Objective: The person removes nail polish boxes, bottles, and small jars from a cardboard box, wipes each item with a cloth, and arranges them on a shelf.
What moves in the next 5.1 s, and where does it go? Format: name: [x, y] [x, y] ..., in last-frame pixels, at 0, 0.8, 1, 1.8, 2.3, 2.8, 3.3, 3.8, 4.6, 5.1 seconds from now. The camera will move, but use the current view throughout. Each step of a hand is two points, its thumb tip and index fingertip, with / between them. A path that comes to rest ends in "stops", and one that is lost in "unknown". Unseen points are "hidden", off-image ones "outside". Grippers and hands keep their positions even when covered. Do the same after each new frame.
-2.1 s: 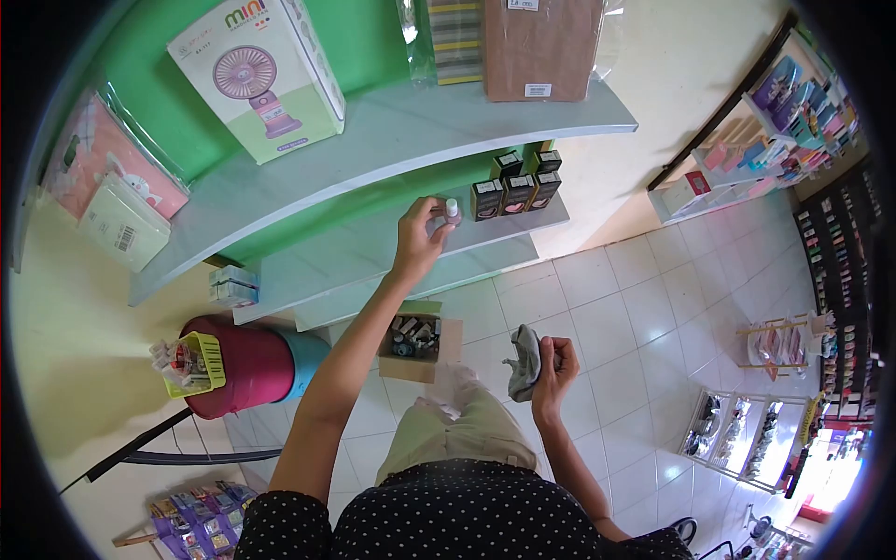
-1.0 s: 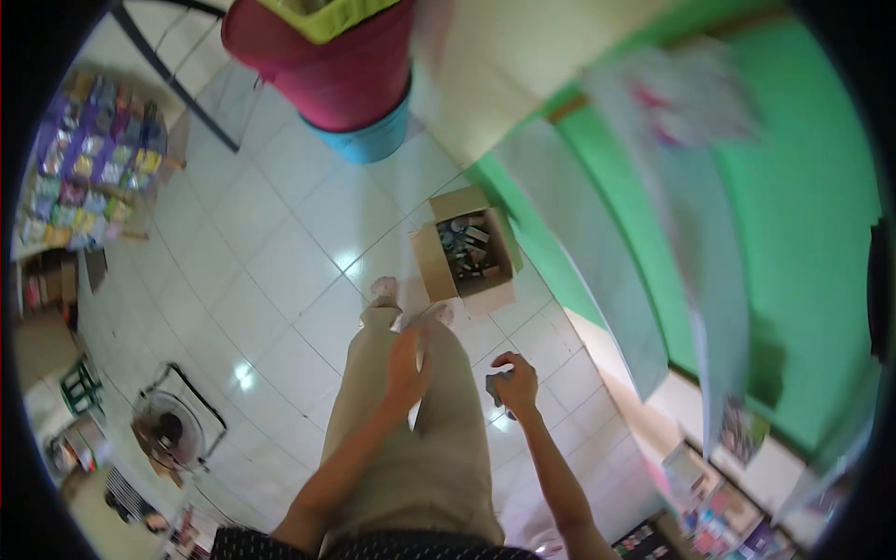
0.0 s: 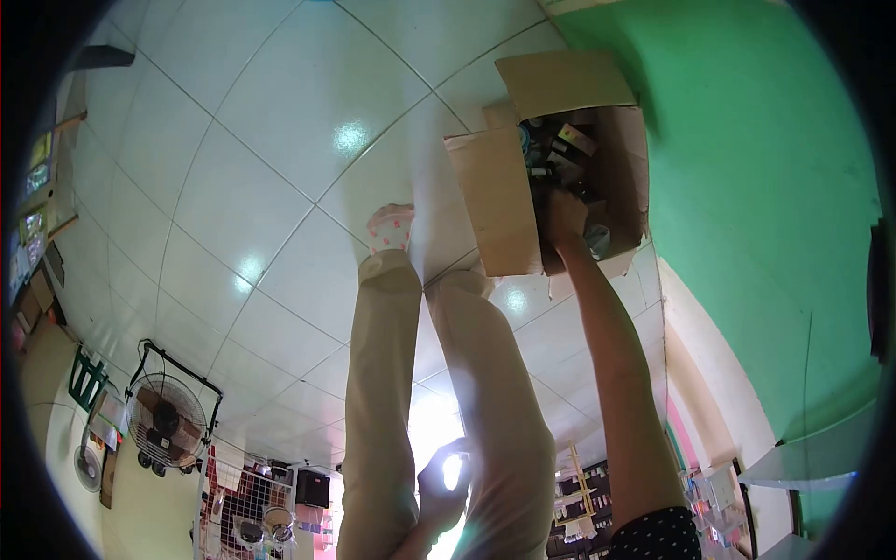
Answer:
gray cloth: [596, 239] hidden hidden outside outside outside [592, 515] [563, 266] [561, 298] [558, 328]
open cardboard box: [567, 179] [567, 179] [567, 179] [567, 179] [567, 179] [567, 179] [567, 179] [562, 169] [526, 195] [526, 195]

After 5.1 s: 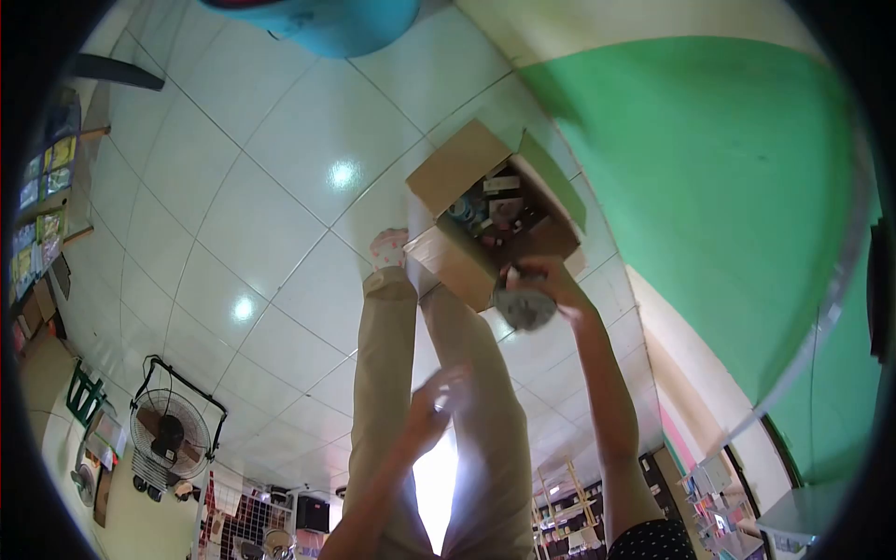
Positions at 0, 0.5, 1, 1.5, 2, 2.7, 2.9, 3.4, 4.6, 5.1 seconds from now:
gray cloth: [524, 304] outside hidden hidden hidden hidden hidden hidden [507, 264] hidden
dark nail polish with black cap: [510, 276] outside hidden hidden hidden hidden hidden hidden hidden hidden
left hand: [464, 392]/[463, 363] outside unknown
right hand: [512, 287]/[507, 273] outside unknown

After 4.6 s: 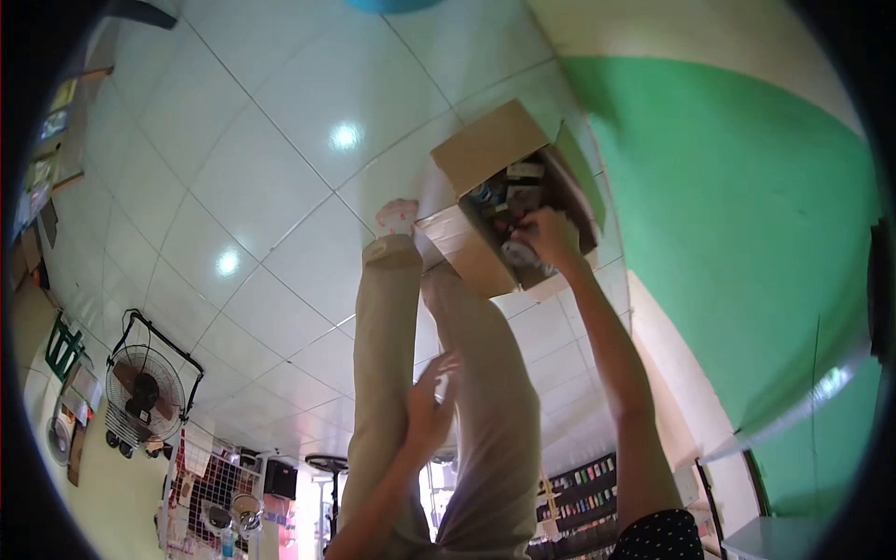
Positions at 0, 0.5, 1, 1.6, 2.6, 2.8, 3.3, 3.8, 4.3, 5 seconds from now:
gray cloth: [525, 256] hidden hidden hidden hidden hidden [539, 338] [549, 255] [524, 290] hidden

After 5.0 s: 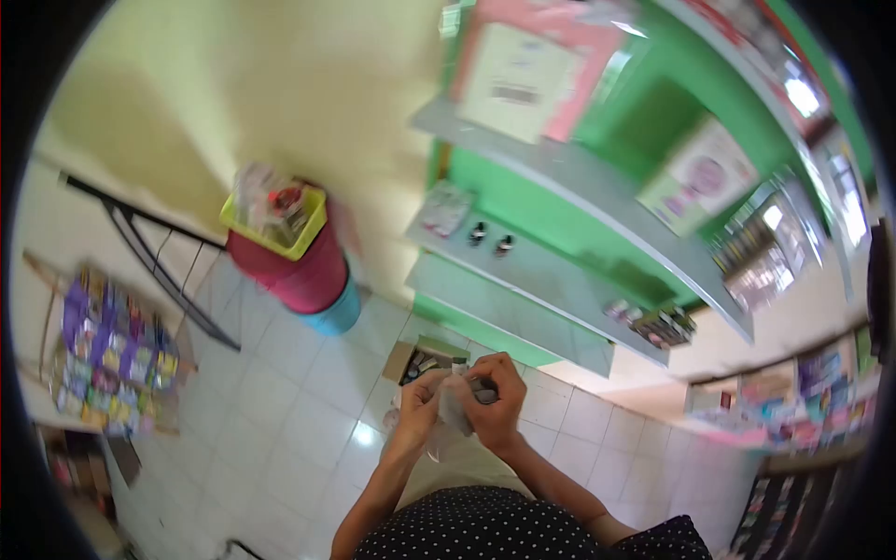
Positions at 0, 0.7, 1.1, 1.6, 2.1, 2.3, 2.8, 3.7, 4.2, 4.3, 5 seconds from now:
gray cloth: [456, 406] [597, 462] [593, 475] [595, 474] [581, 468] [526, 451] [454, 400] [443, 395] [428, 406] [443, 416] [580, 411]
pink nail polish with black cap: [454, 375] [621, 277] [631, 295] stops
pink nail polish with black cap: hidden hidden hidden hidden hidden hidden hidden hidden [400, 376] [408, 378] [595, 346]
left hand: [449, 382]/[457, 374] [619, 278]/[618, 272] [625, 296]/[629, 290] [623, 302]/[630, 297] [584, 293]/[588, 286] [477, 358]/[478, 349] [428, 439]/[427, 434] [418, 438]/[419, 438] [398, 383]/[393, 373] [413, 385]/[408, 374] [586, 344]/[585, 326]
right hand: [457, 378]/[472, 379] [616, 448]/[616, 462] [612, 464]/[610, 476] [612, 462]/[612, 473] [600, 449]/[600, 460] [523, 428]/[529, 423] [441, 389]/[450, 387] [440, 382]/[443, 386] [411, 381]/[401, 373] [424, 382]/[415, 372] [590, 388]/[601, 368]

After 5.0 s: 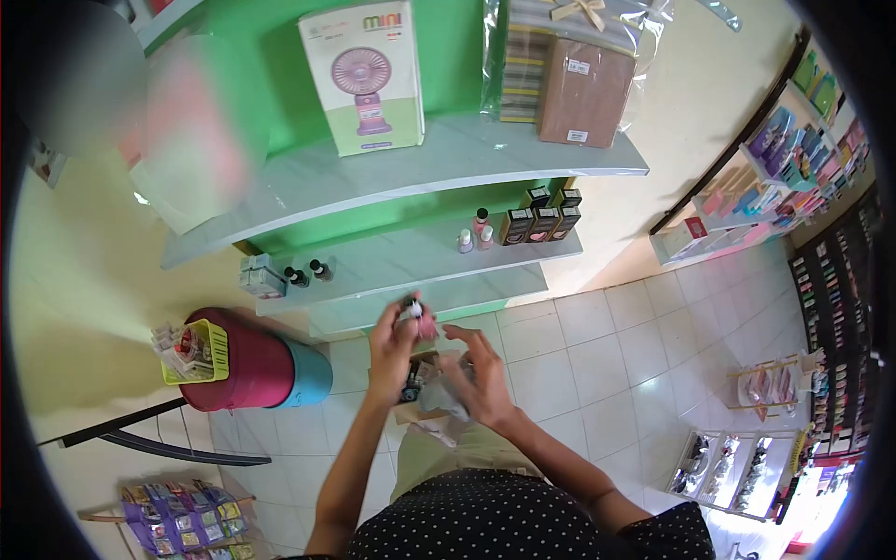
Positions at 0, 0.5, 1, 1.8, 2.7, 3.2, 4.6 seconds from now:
gray cloth: [448, 389] [505, 385] [503, 368] [473, 278] [473, 280] [623, 241] [588, 317]
pink nail polish with black cap: [420, 318] [461, 215] [463, 223] stops
left hand: [416, 319]/[415, 297] [455, 219]/[455, 208] [457, 232]/[458, 218] [465, 254]/[455, 235] [465, 260]/[459, 243] [453, 215]/[444, 201] [486, 210]/[482, 203]
right hand: [445, 361]/[450, 331] [513, 357]/[513, 348] [512, 337]/[512, 331] [481, 253]/[498, 239] [483, 257]/[498, 245] [552, 252]/[549, 245] [590, 293]/[588, 285]

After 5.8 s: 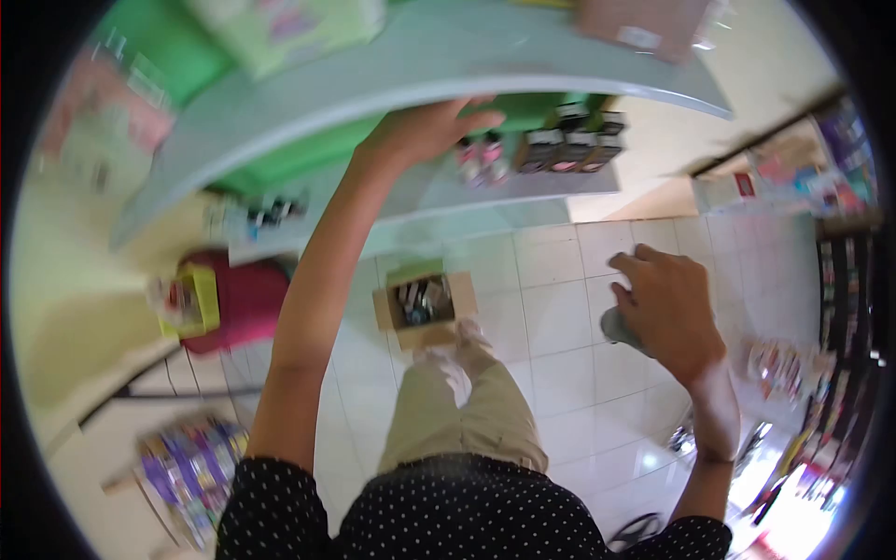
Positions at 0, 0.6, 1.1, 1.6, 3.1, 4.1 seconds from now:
gray cloth: [619, 329] [474, 352] [448, 320] [450, 320] [336, 385] [419, 374]
beige nail polish with white cap: hidden hidden hidden hidden [300, 372] [251, 175]
left hand: [496, 122]/[482, 101] [392, 363]/[393, 361] [419, 364]/[419, 361] [415, 366]/[415, 362] [297, 380]/[315, 353] [252, 177]/[243, 164]
right hand: [624, 290]/[624, 279] [450, 334]/[452, 341] [428, 307]/[434, 299] [433, 308]/[438, 307] [339, 378]/[326, 358] [431, 375]/[418, 362]

